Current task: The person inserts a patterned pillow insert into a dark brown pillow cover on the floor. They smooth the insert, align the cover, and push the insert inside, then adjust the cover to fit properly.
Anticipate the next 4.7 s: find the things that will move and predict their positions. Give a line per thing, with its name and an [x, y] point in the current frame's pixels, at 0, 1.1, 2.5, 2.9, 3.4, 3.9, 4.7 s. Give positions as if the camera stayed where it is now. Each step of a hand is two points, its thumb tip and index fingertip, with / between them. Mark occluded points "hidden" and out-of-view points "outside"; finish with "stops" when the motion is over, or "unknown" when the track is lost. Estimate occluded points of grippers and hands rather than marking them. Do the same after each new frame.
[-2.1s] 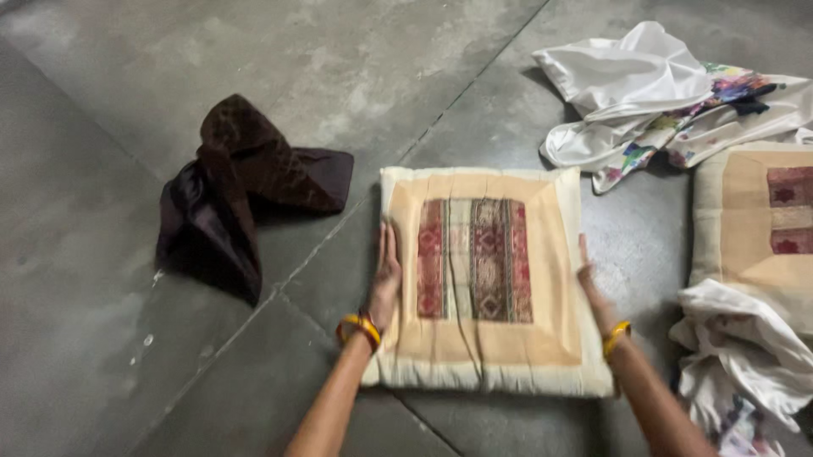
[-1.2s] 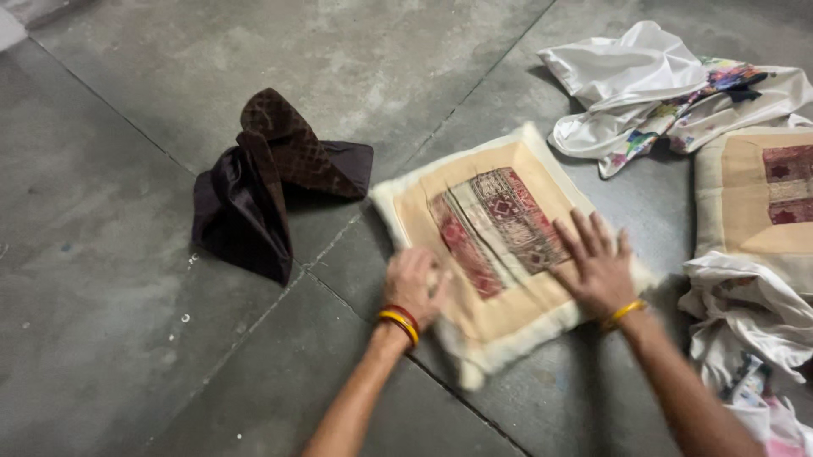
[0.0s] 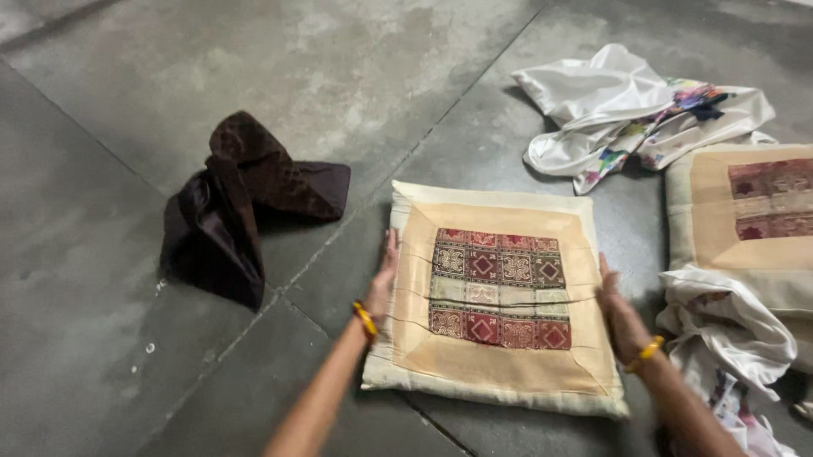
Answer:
cream cushion with red patterned panel: [498, 294] [488, 284] [490, 272] [490, 276] [501, 278] [492, 281] [493, 275]
left hand: [387, 249]/[386, 228] [487, 253]/[480, 222] [519, 264]/[517, 224] [518, 267]/[517, 228] [538, 314]/[530, 271] [398, 279]/[378, 255] [449, 280]/[425, 237]
right hand: [573, 287]/[594, 254] [483, 264]/[488, 231] [544, 200]/[548, 181] [554, 255]/[589, 242] [552, 311]/[570, 278] [535, 307]/[547, 275] [484, 229]/[469, 206]

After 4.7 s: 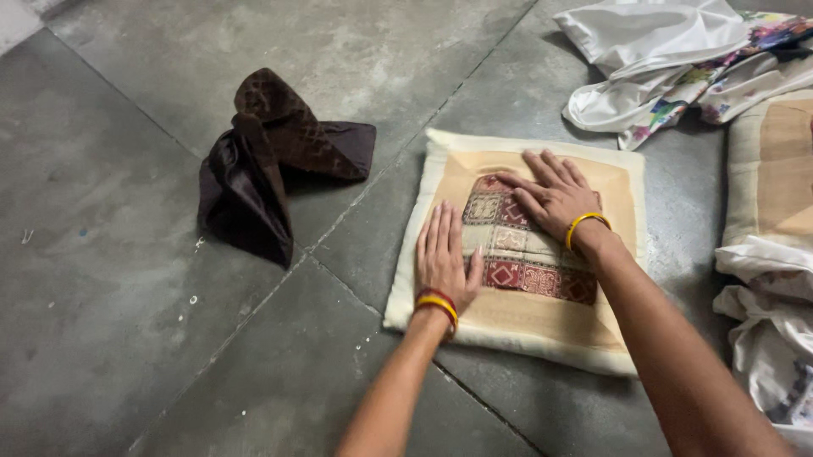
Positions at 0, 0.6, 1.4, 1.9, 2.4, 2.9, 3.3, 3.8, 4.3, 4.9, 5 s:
cream cushion with red patterned panel: [526, 245] [532, 271] [532, 264] [535, 267] [528, 266] [524, 265] [525, 264] [525, 266] [522, 245] [522, 228] [523, 231]
left hand: [477, 248]/[452, 202] [488, 228]/[466, 197] [476, 224]/[462, 194] [480, 226]/[466, 194] [508, 219]/[499, 185] [514, 213]/[504, 174] [540, 251]/[516, 210] [495, 331]/[499, 278] [480, 241]/[457, 206] [426, 210]/[422, 181] [432, 216]/[423, 185]
right hand: [518, 195]/[503, 169] [535, 236]/[581, 208] [543, 251]/[548, 212] [634, 263]/[627, 237] [508, 191]/[507, 163] [632, 207]/[635, 194] [616, 284]/[639, 259] [587, 325]/[603, 278] [634, 270]/[649, 246] [535, 231]/[544, 192] [534, 232]/[544, 193]

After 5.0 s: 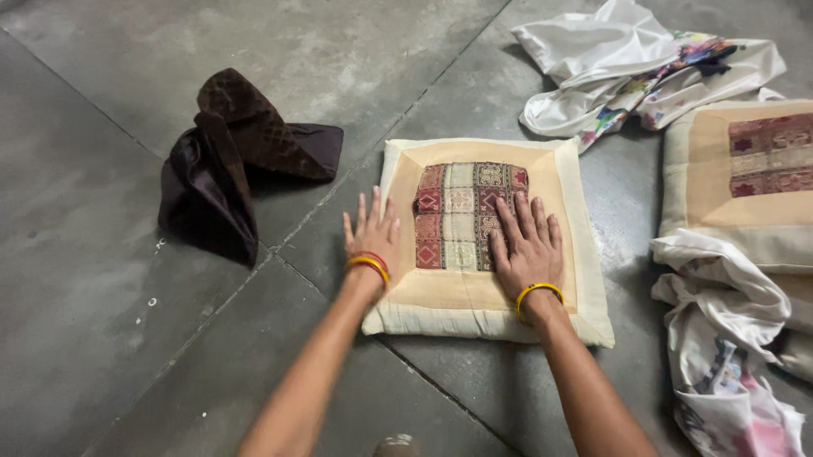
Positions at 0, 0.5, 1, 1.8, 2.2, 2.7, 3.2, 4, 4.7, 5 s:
cream cushion with red patterned panel: [485, 234] [492, 236] [491, 233] [493, 235] [496, 262] [484, 260] [486, 264] [483, 211] [479, 198] [476, 206]
left hand: [402, 223]/[392, 195] [438, 283]/[422, 242] [425, 239]/[394, 213] [369, 247]/[374, 255] [447, 219]/[416, 176] [485, 260]/[480, 220] [480, 287]/[475, 246] [497, 276]/[490, 224] [392, 280]/[373, 280] [376, 291]/[359, 294]
right hand: [495, 234]/[502, 199] [571, 265]/[584, 232] [557, 248]/[573, 241] [498, 325]/[476, 305] [539, 261]/[570, 234] [561, 224]/[588, 207] [552, 202]/[565, 176] [604, 221]/[615, 217] [593, 280]/[608, 280] [596, 301]/[598, 301]

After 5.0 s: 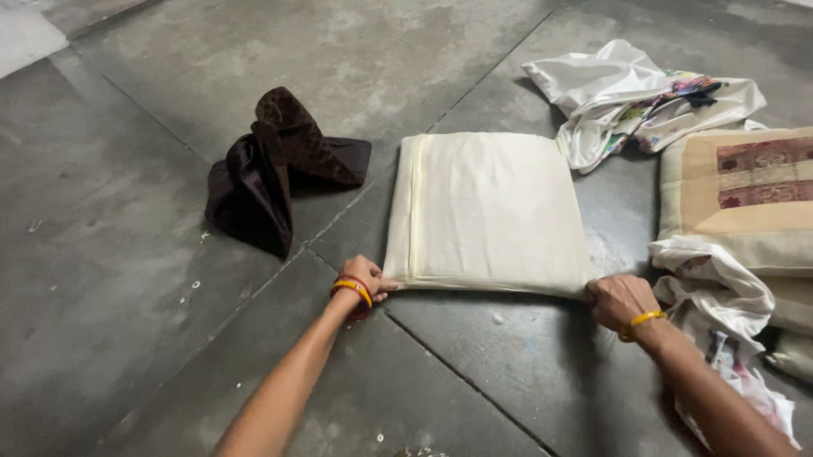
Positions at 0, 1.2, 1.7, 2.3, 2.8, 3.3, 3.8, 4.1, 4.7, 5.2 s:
cream cushion with red patterned panel: [488, 213] [482, 286] [488, 298] [487, 290] [485, 293] [483, 268] [488, 289] [487, 279] [486, 281] [488, 269]
left hand: [395, 288]/[379, 291] [465, 234]/[456, 203] [417, 168]/[400, 180] [434, 153]/[429, 149] [490, 239]/[487, 208] [489, 259]/[486, 225] [488, 270]/[464, 231] [525, 255]/[516, 216] [527, 252]/[519, 213] [495, 275]/[492, 236]
right hand: [596, 300]/[598, 301] [553, 228]/[571, 215] [591, 204]/[593, 216] [589, 185]/[596, 185] [561, 239]/[573, 222] [497, 274]/[510, 243] [591, 287]/[607, 274] [530, 262]/[533, 236] [577, 235]/[594, 228] [516, 301]/[542, 272]

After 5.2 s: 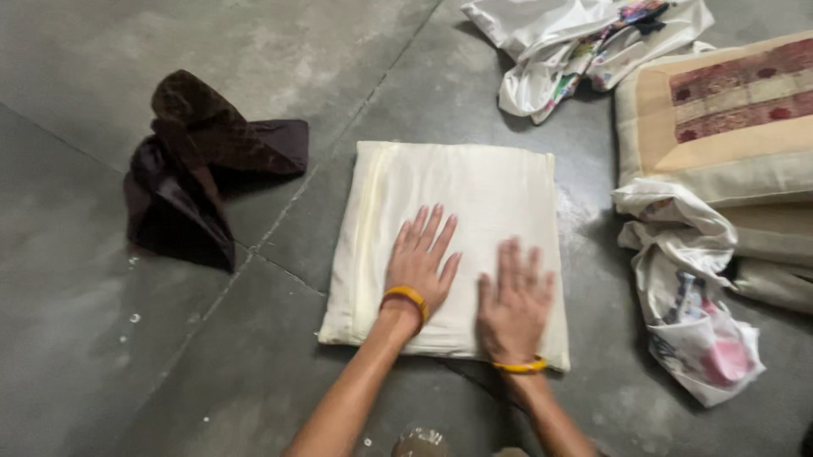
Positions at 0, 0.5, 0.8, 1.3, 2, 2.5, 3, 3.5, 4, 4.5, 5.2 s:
cream cushion with red patterned panel: [448, 249] [447, 247] [447, 239] [453, 249] [449, 257] [446, 231] [450, 211] [451, 222] [453, 219] [450, 225] [463, 223]
left hand: [457, 253]/[448, 213] [407, 235]/[393, 202] [369, 236]/[343, 218] [369, 231]/[346, 216] [363, 226]/[343, 217] [362, 219]/[339, 218] [449, 216]/[445, 186] [455, 218]/[448, 182] [450, 218]/[422, 182] [451, 218]/[420, 182] [340, 192]/[350, 181]
right hand: [481, 277]/[504, 242] [456, 253]/[465, 218] [371, 232]/[354, 212] [398, 169]/[403, 147] [404, 294]/[415, 256] [536, 273]/[542, 242] [450, 204]/[443, 174] [544, 199]/[559, 186] [420, 170]/[415, 147] [538, 198]/[549, 183] [598, 193]/[585, 187]

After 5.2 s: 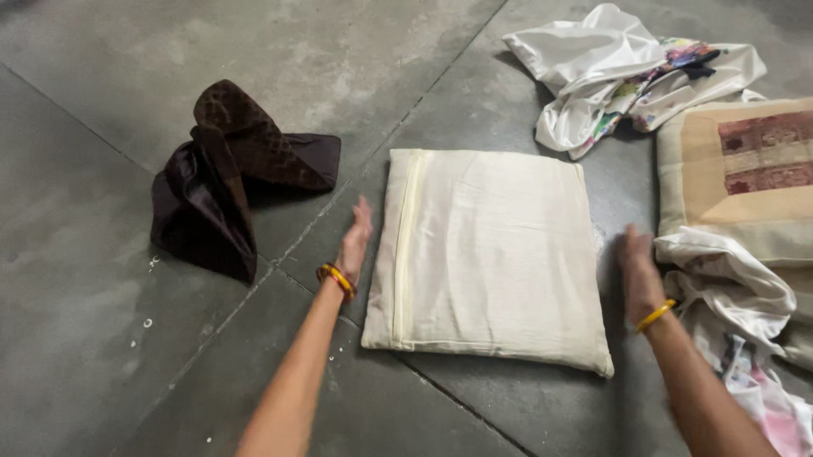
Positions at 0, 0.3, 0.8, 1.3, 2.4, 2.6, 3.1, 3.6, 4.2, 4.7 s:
cream cushion with red patterned panel: [488, 254] [491, 247] [453, 253] [465, 267] [471, 259] [478, 265] [480, 260] [477, 256] [482, 247] [487, 257]
left hand: [366, 212]/[375, 199] [433, 204]/[403, 176] [450, 185]/[433, 157] [337, 210]/[339, 199] [363, 240]/[353, 205] [347, 241]/[338, 210] [457, 275]/[446, 227] [420, 279]/[404, 241] [469, 204]/[461, 174] [390, 233]/[375, 209]
right hand: [634, 237]/[618, 226] [573, 237]/[595, 220] [631, 275]/[623, 273] [611, 239]/[614, 236] [582, 264]/[596, 239] [637, 268]/[621, 245] [501, 272]/[501, 235] [564, 302]/[580, 266] [491, 202]/[494, 173] [591, 233]/[598, 222]

